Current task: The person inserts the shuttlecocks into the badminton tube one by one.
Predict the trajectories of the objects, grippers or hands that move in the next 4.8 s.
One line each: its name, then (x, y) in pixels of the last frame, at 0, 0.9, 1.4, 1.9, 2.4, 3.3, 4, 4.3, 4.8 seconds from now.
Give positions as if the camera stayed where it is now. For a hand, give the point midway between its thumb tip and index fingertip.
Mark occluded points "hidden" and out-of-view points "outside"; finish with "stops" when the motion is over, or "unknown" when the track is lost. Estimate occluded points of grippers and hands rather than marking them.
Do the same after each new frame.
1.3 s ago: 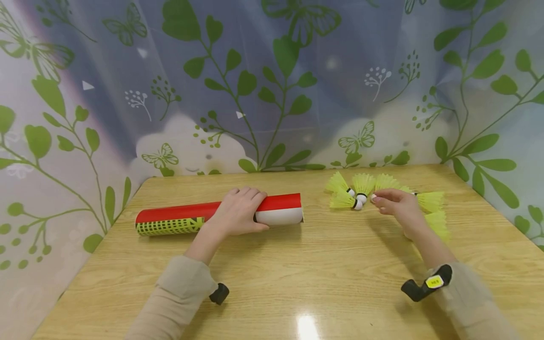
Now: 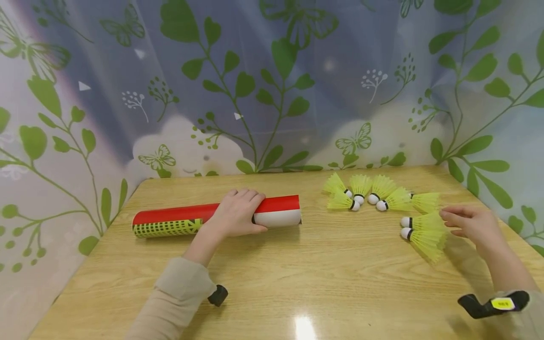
yellow shuttlecock: (424, 223) (421, 212) (418, 206) (395, 203) (367, 203) (332, 207) (316, 208) (311, 209) (309, 209)

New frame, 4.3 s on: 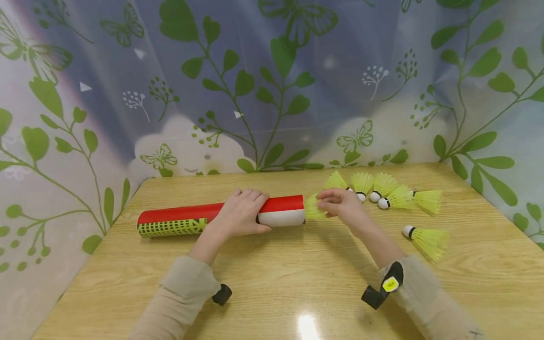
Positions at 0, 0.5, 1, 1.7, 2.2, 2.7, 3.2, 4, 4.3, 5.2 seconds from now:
right hand: (315, 199) (310, 201) (305, 203) (306, 206) (304, 207) (302, 208) (316, 205) (359, 203) (390, 204) (437, 219)

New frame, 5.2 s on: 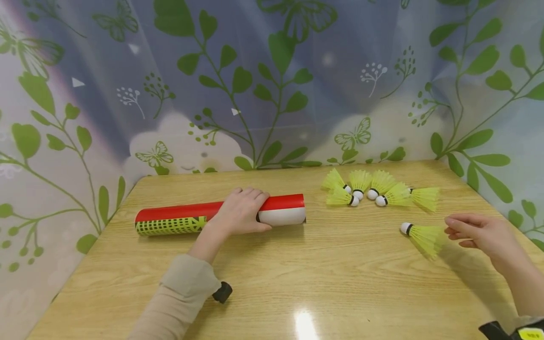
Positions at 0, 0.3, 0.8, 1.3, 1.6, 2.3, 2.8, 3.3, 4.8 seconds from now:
yellow shuttlecock: (424, 237) (420, 235) (417, 230) (405, 223) (391, 219) (373, 218) (358, 212) (336, 208) (311, 214)
right hand: (434, 217) (428, 217) (418, 218) (406, 212) (396, 207) (376, 203) (362, 197) (343, 195) (314, 202)

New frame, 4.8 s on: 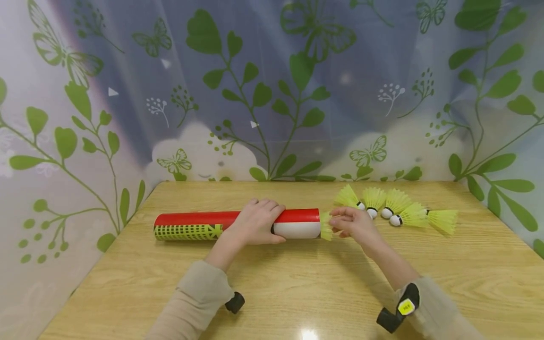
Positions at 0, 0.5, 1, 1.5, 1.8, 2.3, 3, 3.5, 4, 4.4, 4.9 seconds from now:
right hand: (327, 215) (326, 218) (326, 217) (321, 216) (319, 218) (317, 219) (316, 219) (321, 218) (354, 214) (383, 211) (410, 208)

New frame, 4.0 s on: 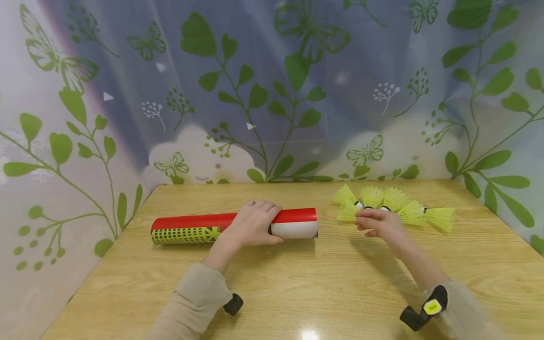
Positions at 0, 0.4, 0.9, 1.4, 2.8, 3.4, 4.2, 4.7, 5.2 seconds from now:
yellow shuttlecock: (411, 213) (411, 213) (411, 213) (411, 213) (401, 220) (374, 221) (344, 219) (326, 218) (322, 220)
right hand: (352, 214) (380, 210) (407, 207) unknown

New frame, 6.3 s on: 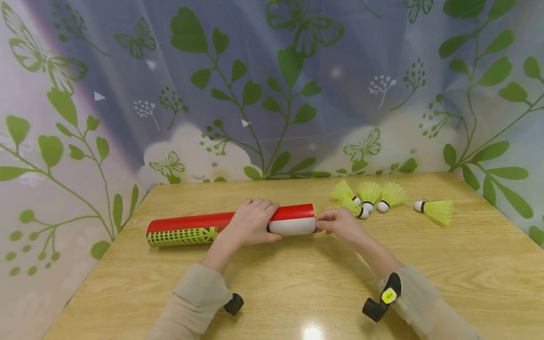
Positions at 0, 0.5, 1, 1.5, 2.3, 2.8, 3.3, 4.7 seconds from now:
yellow shuttlecock: (434, 210) (434, 210) (434, 210) (434, 210) (434, 210) (434, 210) (432, 210) (395, 222)
right hand: (312, 220) (316, 221) (345, 215) (383, 210) (432, 212) (438, 210) (434, 209) (404, 215)

